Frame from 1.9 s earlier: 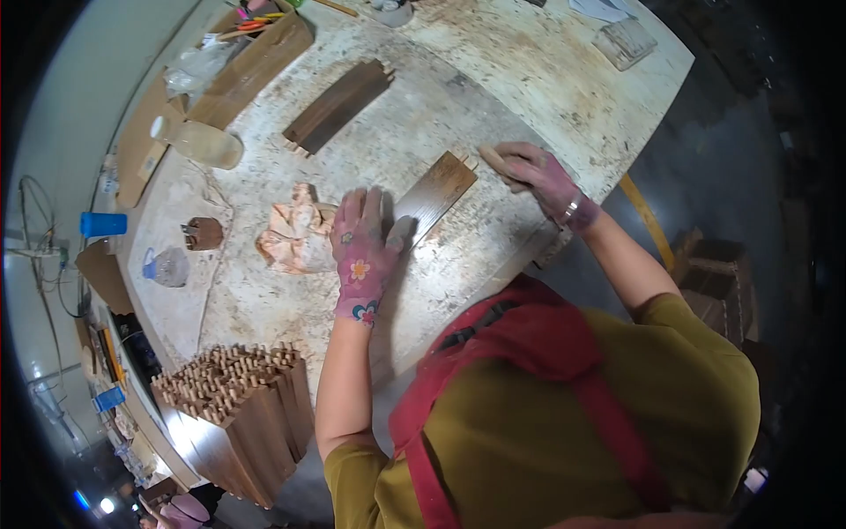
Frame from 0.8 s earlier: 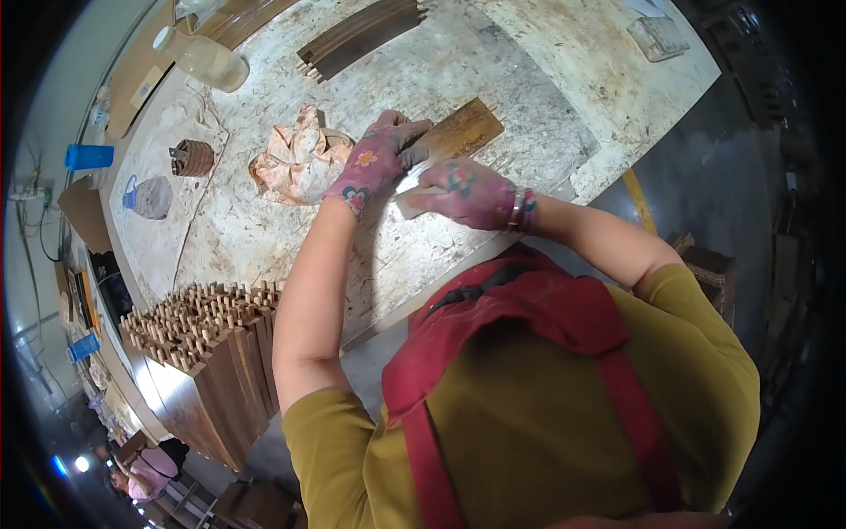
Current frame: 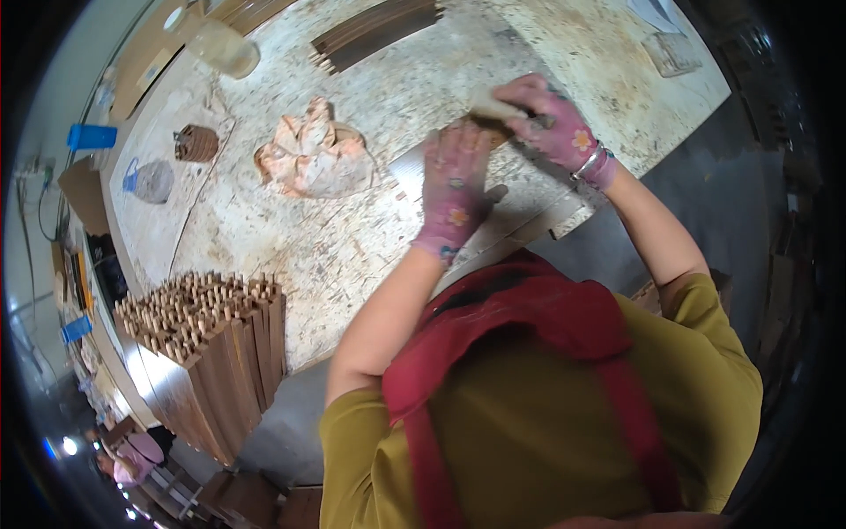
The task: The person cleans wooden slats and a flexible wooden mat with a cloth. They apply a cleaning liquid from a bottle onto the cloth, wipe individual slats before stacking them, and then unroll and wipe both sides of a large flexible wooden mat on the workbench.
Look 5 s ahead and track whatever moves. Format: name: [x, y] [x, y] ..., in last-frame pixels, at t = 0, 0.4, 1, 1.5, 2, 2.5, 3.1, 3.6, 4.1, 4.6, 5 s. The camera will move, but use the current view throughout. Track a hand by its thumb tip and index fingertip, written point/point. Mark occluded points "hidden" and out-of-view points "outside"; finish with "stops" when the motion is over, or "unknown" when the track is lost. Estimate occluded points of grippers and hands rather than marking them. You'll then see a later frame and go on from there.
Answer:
brown wooden slat with dowels: [430, 156] [424, 178] [459, 162] [468, 147] [433, 174] [432, 175] [460, 164] [471, 198] [449, 147] [417, 177] [400, 200]
flat putty-stained scraper: [492, 108] [396, 171] [542, 87] [484, 109] [470, 145] [405, 135] [487, 100] [463, 141] [362, 189] [495, 110] [487, 136]
left hand: [494, 181]/[482, 139] [502, 187]/[485, 153] [424, 164]/[414, 153] [468, 184]/[460, 137] [492, 203]/[498, 174] [504, 209]/[505, 173] [431, 201]/[410, 153] [435, 207]/[399, 167] [390, 218]/[366, 194] [384, 225]/[352, 197] [359, 255]/[338, 232]
right hand: [507, 126]/[495, 101] [423, 164]/[393, 169] [555, 98]/[545, 85] [493, 120]/[485, 98] [493, 158]/[474, 138] [426, 144]/[403, 134] [508, 104]/[494, 96] [485, 154]/[471, 131] [399, 205]/[377, 180] [505, 121]/[503, 100] [511, 138]/[484, 134]

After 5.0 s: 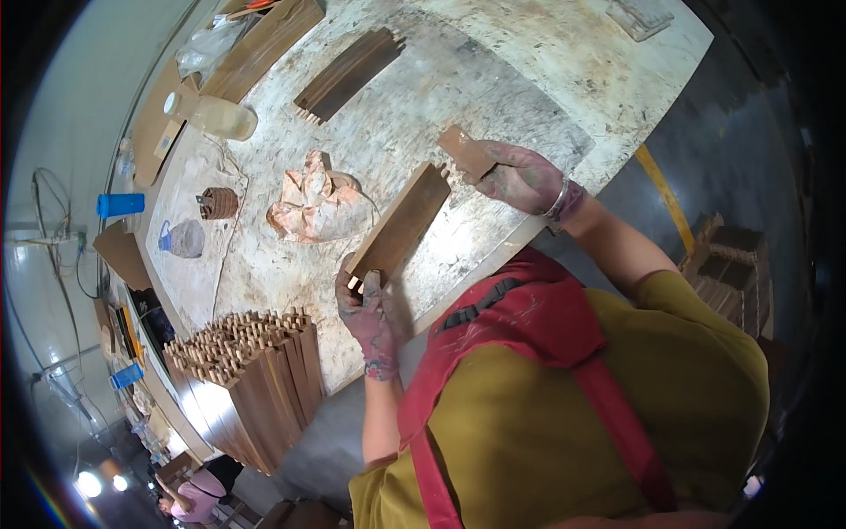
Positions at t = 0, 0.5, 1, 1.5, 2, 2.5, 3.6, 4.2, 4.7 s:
brown wooden slat with dowels: [400, 225] [404, 249] [409, 235] [413, 237] [418, 237] [185, 416] hidden hidden hidden
small bundle of wooden slats: [348, 74] [348, 74] [348, 74] [348, 74] [348, 74] [348, 74] [348, 74] [365, 61] [424, 163]
flat putty-stained scraper: [465, 151] [397, 215] [464, 141] [480, 139] [498, 117] [486, 122] [496, 126] [491, 137] [511, 133]
left hand: [371, 279]/[350, 261] [393, 286]/[364, 268] [385, 289]/[365, 273] [364, 315]/[361, 285] [425, 267]/[395, 231] [209, 434]/[180, 432] [143, 312]/[125, 289] [364, 90]/[337, 62] [437, 187]/[403, 140]
right hand: [487, 148]/[464, 149] [418, 217]/[390, 217] [481, 144]/[469, 135] [497, 137]/[484, 131] [513, 134]/[497, 120] [507, 122]/[487, 117] [512, 132]/[491, 120] [514, 139]/[483, 125] [535, 143]/[504, 126]

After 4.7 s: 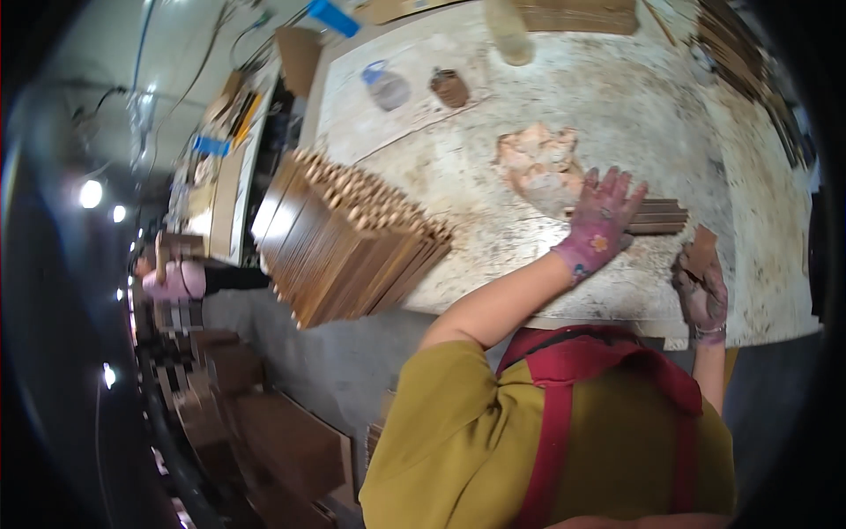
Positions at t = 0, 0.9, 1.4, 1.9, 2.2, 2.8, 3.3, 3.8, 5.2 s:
flat putty-stained scraper: [699, 251] [656, 227] [526, 91] [465, 63] [440, 75] [450, 66] [447, 66] [458, 68] [464, 70]
left hand: [628, 239]/[638, 187] [509, 143]/[501, 140] [423, 80]/[415, 80] [419, 66]/[423, 64] [421, 55]/[425, 59] [412, 60]/[415, 65] [420, 55]/[426, 56] [426, 50]/[426, 54] [447, 45]/[446, 48]
right hand: [708, 274]/[698, 242] [669, 237]/[651, 210] [535, 102]/[523, 82] [479, 70]/[458, 55] [463, 74]/[436, 66] [457, 70]/[450, 66] [461, 72]/[446, 60] [461, 60]/[460, 67] [462, 72]/[460, 75]

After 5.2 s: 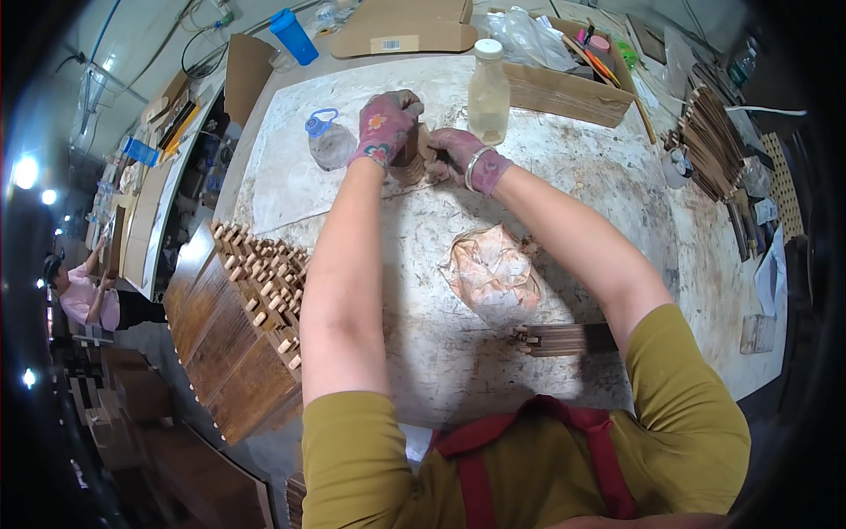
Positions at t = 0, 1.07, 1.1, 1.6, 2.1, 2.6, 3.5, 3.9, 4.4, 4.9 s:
small bundle of wooden slats: [572, 340] [572, 340] [572, 340] [582, 337] [573, 332] [583, 338] [587, 336] [545, 339] [532, 336] [545, 335]
flat putty-stained scraper: [424, 143] [513, 162] [539, 166] [653, 337] [652, 359] [641, 341] [622, 379] [567, 345] [527, 351] [563, 314]
narrow metal putty spatula: [411, 136] [393, 153] stops
left hand: [413, 110]/[410, 112] [379, 118]/[366, 108] [384, 109]/[372, 97] [556, 365]/[575, 314] [553, 342]/[563, 299] [566, 362]/[577, 309] [567, 358]/[580, 310] [586, 388]/[601, 355] [594, 379]/[597, 349] [582, 362]/[584, 325]
right hand: [421, 145]/[417, 147] [521, 184]/[510, 175] [550, 187]/[534, 177] [650, 352]/[646, 337] [657, 370]/[652, 350] [649, 352]/[643, 334] [633, 390]/[632, 369] [583, 361]/[573, 340] [553, 359]/[536, 348] [581, 331]/[578, 304]

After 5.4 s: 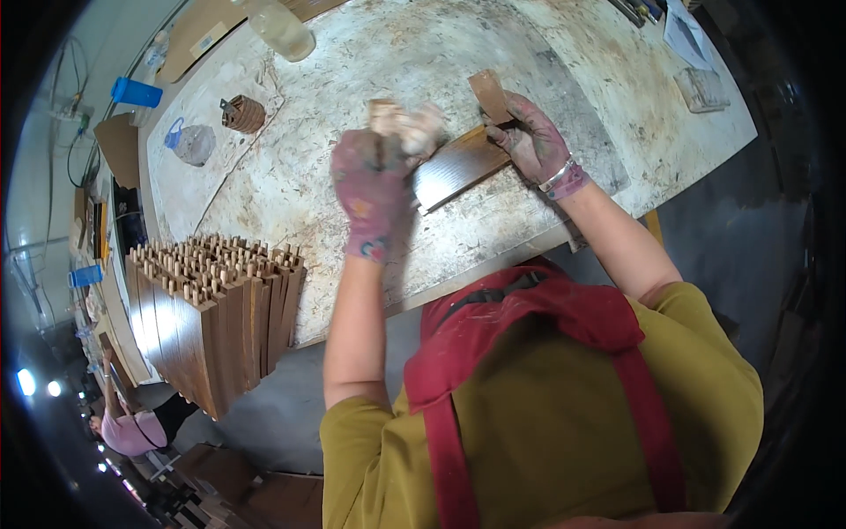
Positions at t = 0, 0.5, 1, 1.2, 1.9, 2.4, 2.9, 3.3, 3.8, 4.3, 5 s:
small bundle of wooden slats: [463, 165] [467, 164] [466, 154] [466, 160] [467, 159] [481, 158] [445, 169] [466, 160] [472, 162] [471, 165] [469, 170]
flat putty-stained scraper: [490, 98] [479, 102] [462, 168] [435, 209] [557, 141] [461, 96] [447, 108] [462, 96] [379, 193] [417, 150] [474, 90]
crumpled peach cloth: [403, 130] [425, 151] [412, 135] [416, 135] [413, 137] [460, 178] [518, 159] [508, 188] [528, 127] [532, 150] [466, 140]
left hand: [395, 136]/[384, 144] [425, 173]/[412, 146] [409, 164]/[402, 133] [409, 172]/[414, 138] [395, 171]/[403, 136] [444, 215]/[455, 182] [507, 190]/[520, 171] [473, 221]/[490, 191] [497, 129]/[523, 105] [511, 158]/[540, 143] [446, 141]/[454, 109]
right hand: [513, 103]/[496, 95] [501, 105]/[487, 99] [478, 185]/[471, 159] [456, 215]/[440, 207] [559, 150]/[557, 128] [482, 93]/[468, 87] [467, 103]/[449, 103] [480, 97]/[462, 95] [390, 191]/[373, 182] [397, 171]/[381, 148] [496, 98]/[482, 88]

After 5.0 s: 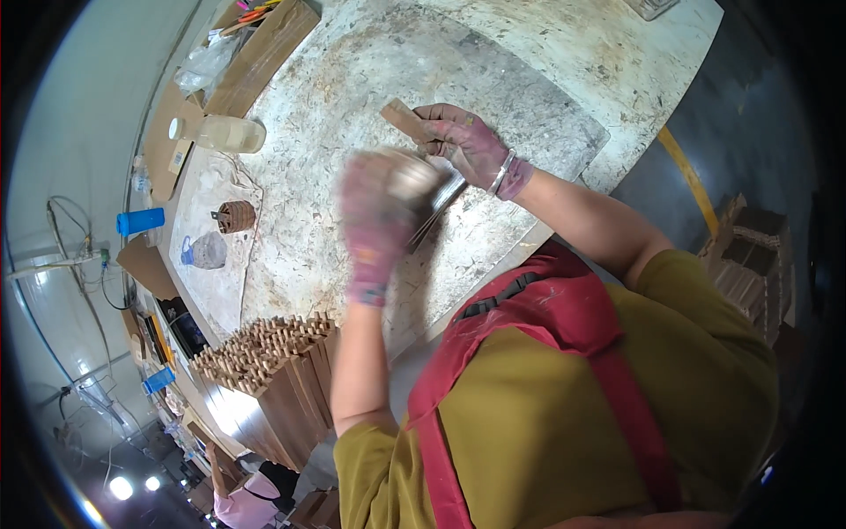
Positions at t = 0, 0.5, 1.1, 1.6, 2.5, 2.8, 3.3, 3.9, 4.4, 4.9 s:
small bundle of wooden slats: [434, 198] [421, 199] [446, 171] [438, 177] [448, 172] [419, 201] [442, 195] [417, 208] stops
flat putty-stained scraper: [406, 120] [408, 120] [465, 79] [472, 99] [502, 159] [465, 150] [396, 242] [429, 162] [419, 136] [425, 147]
crumpled peach cloth: [410, 181] [327, 214] [325, 230] [325, 230] [325, 230] [325, 230] [325, 230] [325, 230] [339, 211] [341, 208]
left hand: [397, 185]/[388, 156] [342, 231]/[322, 203] [443, 206]/[411, 159] [424, 191]/[392, 160] [445, 211]/[415, 166] [486, 219]/[459, 181] [495, 214]/[480, 189] [489, 217]/[468, 182] [330, 212]/[308, 209] [347, 202]/[340, 193]
right hand: [427, 120]/[414, 112] [432, 111]/[418, 109] [495, 83]/[476, 79] [494, 97]/[481, 93] [511, 168]/[503, 146] [487, 165]/[473, 141] [414, 230]/[395, 237] [445, 156]/[428, 150] [442, 128]/[425, 123] [447, 141]/[427, 135]

